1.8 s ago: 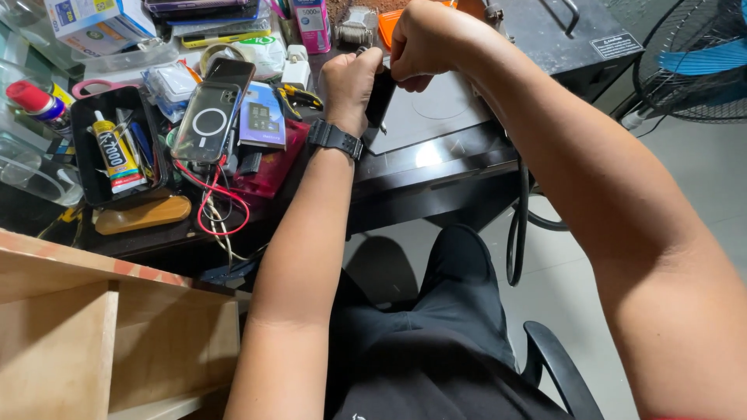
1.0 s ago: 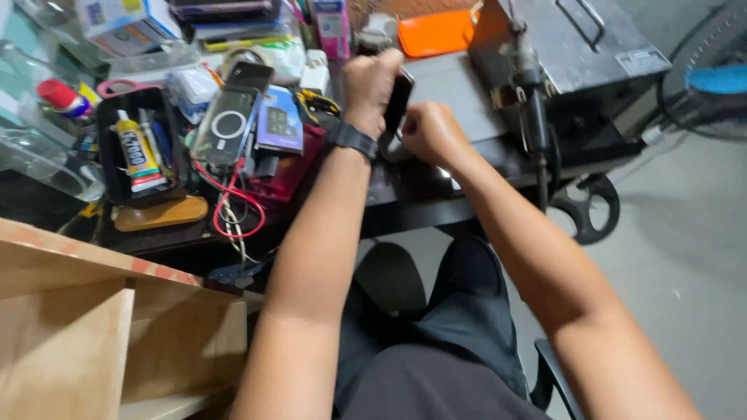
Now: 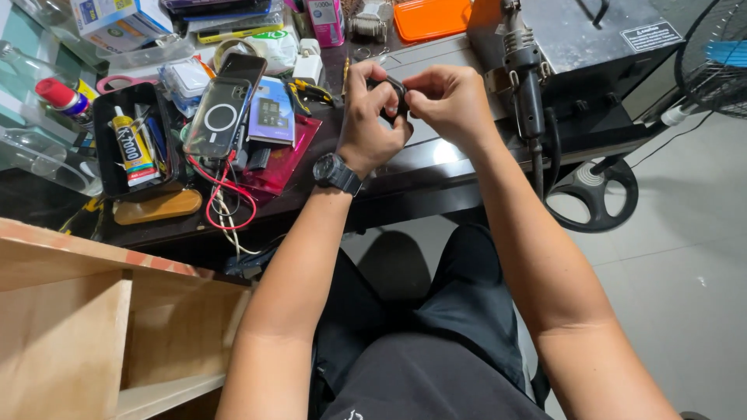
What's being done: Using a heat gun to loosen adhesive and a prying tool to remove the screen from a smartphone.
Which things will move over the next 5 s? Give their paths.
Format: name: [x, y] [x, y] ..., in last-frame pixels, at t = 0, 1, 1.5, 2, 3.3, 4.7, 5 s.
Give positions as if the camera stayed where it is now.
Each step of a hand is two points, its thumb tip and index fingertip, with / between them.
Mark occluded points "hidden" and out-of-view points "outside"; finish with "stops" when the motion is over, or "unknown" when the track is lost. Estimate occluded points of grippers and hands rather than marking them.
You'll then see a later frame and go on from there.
black smartphone: [394, 99] [383, 111] [373, 109] [382, 94] [370, 75] [372, 94] [373, 95]
left hand: [399, 114]/[387, 112] [394, 154]/[388, 153] [385, 155]/[377, 153] [382, 136]/[384, 131] [385, 119]/[338, 58] [377, 141]/[341, 71] [376, 145]/[344, 70]
right hand: [408, 95]/[400, 87] [409, 125]/[396, 114] [399, 122]/[390, 121] [409, 115]/[406, 110] [390, 117]/[382, 61] [394, 94]/[382, 52] [395, 92]/[385, 58]

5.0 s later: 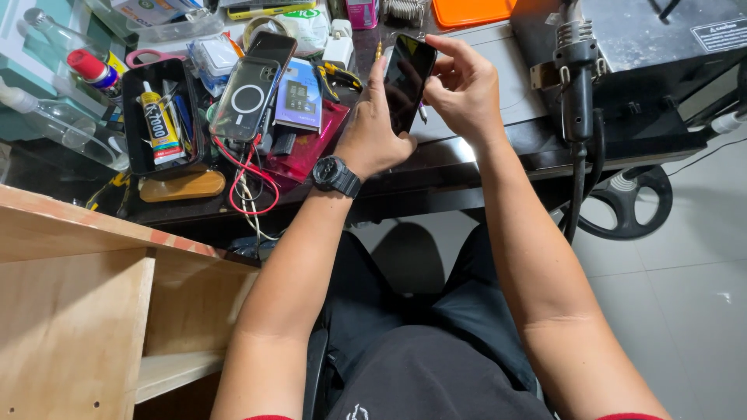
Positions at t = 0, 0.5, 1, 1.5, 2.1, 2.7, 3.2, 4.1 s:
black smartphone: [407, 82] [410, 86] [401, 81] [391, 77] [392, 73] [374, 63] [377, 58] [391, 54]
left hand: [406, 135]/[379, 53] [406, 136]/[383, 56] [403, 130]/[375, 55] [396, 117]/[361, 56] [403, 114]/[369, 49] [383, 76]/[363, 63] [393, 69]/[362, 55] [403, 63]/[398, 75]
right hand: [432, 80]/[424, 42] [442, 74]/[427, 53] [427, 76]/[419, 53] [407, 109]/[395, 58] [415, 103]/[398, 50] [410, 104]/[399, 93] [417, 99]/[409, 90] [432, 108]/[424, 94]

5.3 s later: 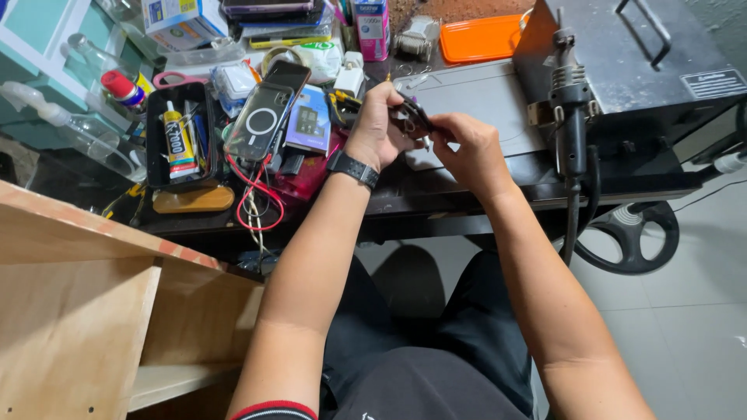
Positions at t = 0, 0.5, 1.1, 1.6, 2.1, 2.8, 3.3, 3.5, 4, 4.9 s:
black smartphone: [417, 113] [418, 118] [407, 123] [410, 118] [402, 104] [409, 88] [404, 97] [401, 97] [404, 100] [408, 100]
left hand: [405, 100]/[404, 102] [401, 102]/[414, 108] [391, 109]/[415, 122] [394, 104]/[397, 106] [410, 103]/[395, 85] [402, 52]/[389, 51] [393, 50]/[379, 50] [393, 56]/[379, 66] [406, 57]/[388, 52] [405, 55]/[390, 52]
right hand: [435, 129]/[428, 121] [446, 128]/[445, 128] [437, 133]/[447, 137] [437, 134]/[444, 134] [437, 133]/[438, 137] [429, 77]/[430, 87] [419, 80]/[416, 82] [417, 80]/[414, 82] [419, 78]/[426, 82] [422, 77]/[428, 83]

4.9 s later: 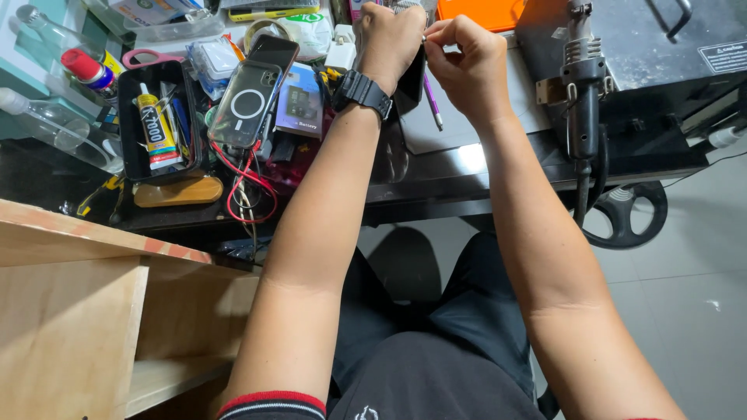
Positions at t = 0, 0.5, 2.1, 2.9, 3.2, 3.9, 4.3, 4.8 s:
black smartphone: [412, 72] [409, 75] [409, 67] [413, 70] [415, 70] [419, 65] [414, 64] [416, 45]
left hand: [410, 20]/[391, 18] [406, 14]/[405, 19] [336, 8]/outside [290, 75]/[278, 46] [296, 84]/[284, 53] [418, 8]/outside [415, 13]/outside [419, 29]/[409, 5]
right hand: [429, 45]/[436, 52] [423, 43]/[427, 47] [421, 35]/[419, 33] [432, 51]/[430, 40] [435, 55]/[424, 27] [432, 76]/[417, 44] [430, 75]/[420, 62] [429, 82]/[430, 79]

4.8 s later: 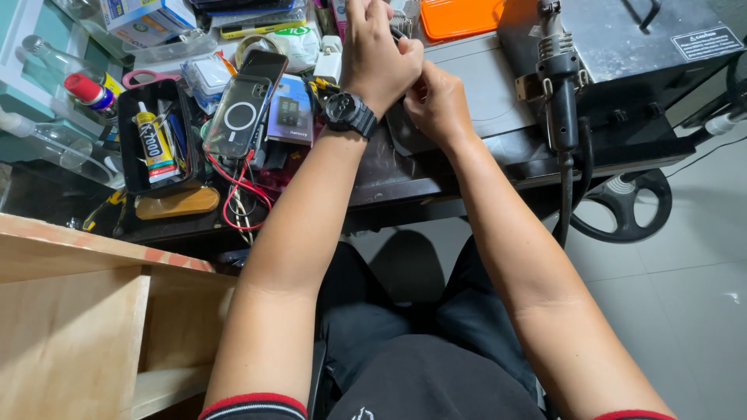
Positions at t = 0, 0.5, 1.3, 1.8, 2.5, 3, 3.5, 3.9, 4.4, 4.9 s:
black smartphone: [399, 56] [397, 58] [382, 54] [406, 79] [405, 63] [399, 57] [390, 54] [396, 54] [399, 54] [385, 57]
left hand: [400, 41]/[389, 18] [407, 63]/[397, 22] [392, 74]/[368, 23] [428, 94]/[402, 24] [413, 85]/[399, 30] [407, 73]/[391, 22] [400, 63]/[376, 17] [404, 57]/[387, 11] [407, 59]/[387, 9] [407, 72]/[361, 20]
right hand: [415, 91]/[415, 88] [411, 95]/[413, 92] [409, 88]/[404, 85] [430, 75]/[411, 56] [438, 94]/[420, 72] [420, 80]/[411, 64] [413, 101]/[407, 98] [417, 103]/[417, 99] [420, 109]/[417, 101] [412, 115]/[415, 104]

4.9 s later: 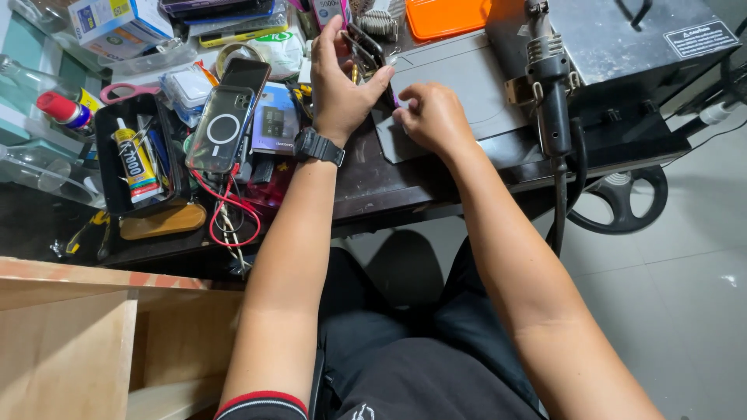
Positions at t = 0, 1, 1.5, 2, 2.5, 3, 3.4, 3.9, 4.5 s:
black smartphone: [366, 54] [384, 72] [395, 79] [406, 90] [415, 96] [412, 103] [408, 119] [415, 93] [414, 78]
clear suction cup with metal ring: hidden hidden [390, 88] [393, 97] [408, 101] [397, 107] [394, 137] [395, 117] [399, 116]
left hand: [389, 69]/[340, 17] [404, 96]/[373, 35] [407, 100]/[392, 43] [408, 111]/[412, 57] [419, 117]/[431, 65] [405, 130]/[423, 73] [382, 143]/[419, 113] [378, 157]/[404, 85] [384, 113]/[397, 91]
right hand: [398, 112]/[400, 100] [401, 81]/[383, 60] [410, 68]/[410, 72] [427, 81]/[416, 74] [436, 99]/[432, 96] [458, 80]/[438, 121] [424, 90]/[406, 113] [413, 102]/[410, 87] [424, 100]/[411, 70]

